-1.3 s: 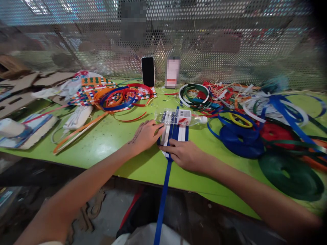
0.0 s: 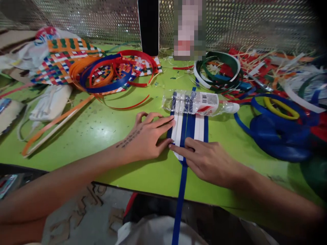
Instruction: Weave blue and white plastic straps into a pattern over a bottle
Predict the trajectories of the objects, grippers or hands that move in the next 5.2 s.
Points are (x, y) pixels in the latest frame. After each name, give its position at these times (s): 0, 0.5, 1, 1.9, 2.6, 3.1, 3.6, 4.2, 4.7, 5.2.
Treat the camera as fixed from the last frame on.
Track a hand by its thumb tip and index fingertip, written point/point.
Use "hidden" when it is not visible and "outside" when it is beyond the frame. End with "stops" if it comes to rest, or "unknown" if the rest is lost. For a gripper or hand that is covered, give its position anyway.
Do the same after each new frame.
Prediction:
left hand: (172, 139)/(177, 123) (171, 140)/(176, 123) (170, 139)/(175, 125) (170, 139)/(177, 127) (171, 141)/(180, 129) (171, 141)/(178, 131) stops
right hand: (188, 155)/(170, 146) (185, 153)/(170, 148) (171, 145)/(186, 154) (172, 150)/(182, 157) (172, 151)/(182, 158) (171, 151)/(183, 158) (170, 151)/(182, 157) (169, 149)/(182, 158) stops

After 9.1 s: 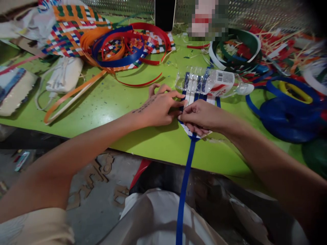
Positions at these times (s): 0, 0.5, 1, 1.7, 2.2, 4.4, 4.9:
white smartphone with lit screen: (203, 15) (203, 15) (203, 15) (203, 15) (203, 15) hidden outside
left hand: (177, 113)/(185, 109) (178, 113)/(186, 109) (178, 114)/(185, 109) (184, 110)/(187, 106) (189, 129)/(186, 122) unknown
right hand: (175, 122)/(189, 130) (175, 124)/(188, 129) (175, 123)/(185, 127) (217, 117)/(226, 120) (208, 127)/(211, 128) stops

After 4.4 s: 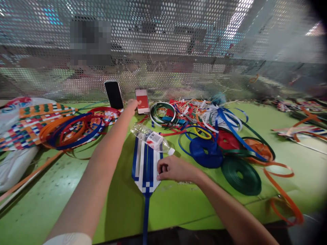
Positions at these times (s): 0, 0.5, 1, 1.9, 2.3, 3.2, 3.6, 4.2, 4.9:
right hand: (157, 181)/(161, 177) (157, 181)/(161, 177) (158, 180)/(161, 177) (159, 184)/(161, 177) (160, 181)/(163, 181) (160, 175)/(160, 175) (157, 160)/(163, 160) (157, 172)/(162, 169) (160, 176)/(166, 175)

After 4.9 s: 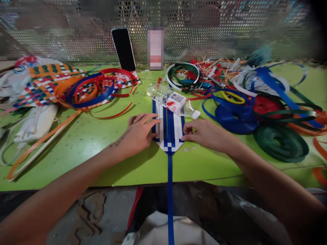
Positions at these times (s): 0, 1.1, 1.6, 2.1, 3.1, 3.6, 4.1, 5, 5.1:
clear plastic bottle: (173, 101) (173, 101) (173, 101) (173, 101) (173, 101) (173, 101) (171, 103) (172, 116) (171, 116)
left hand: (154, 133)/(161, 124) (180, 130)/(190, 130) (182, 135)/(194, 132) (183, 135)/(192, 132) (179, 132)/(179, 129) (156, 134)/(158, 130) stops
right hand: (181, 138)/(187, 137) (187, 144)/(180, 137) (190, 149)/(181, 144) (190, 149)/(183, 153) (183, 143)/(182, 147) (184, 147)/(180, 147) (186, 126)/(185, 123) (186, 128)/(185, 106) (182, 128)/(180, 109)

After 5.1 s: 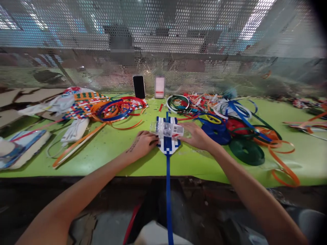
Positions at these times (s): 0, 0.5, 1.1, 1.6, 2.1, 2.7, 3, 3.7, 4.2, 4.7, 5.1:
left hand: (159, 142)/(160, 140) (158, 141)/(159, 140) (180, 158)/(181, 151) (164, 150)/(163, 143) (166, 154)/(161, 144) (166, 153)/(161, 146) (166, 152)/(160, 146) (158, 144)/(162, 145) (160, 145)/(161, 137) stops
right hand: (178, 138)/(176, 124) (178, 133)/(174, 121) (178, 132)/(175, 119) (181, 135)/(182, 135) (174, 150)/(176, 147) (176, 148)/(176, 148) (177, 147)/(176, 148) (179, 147)/(175, 145) stops

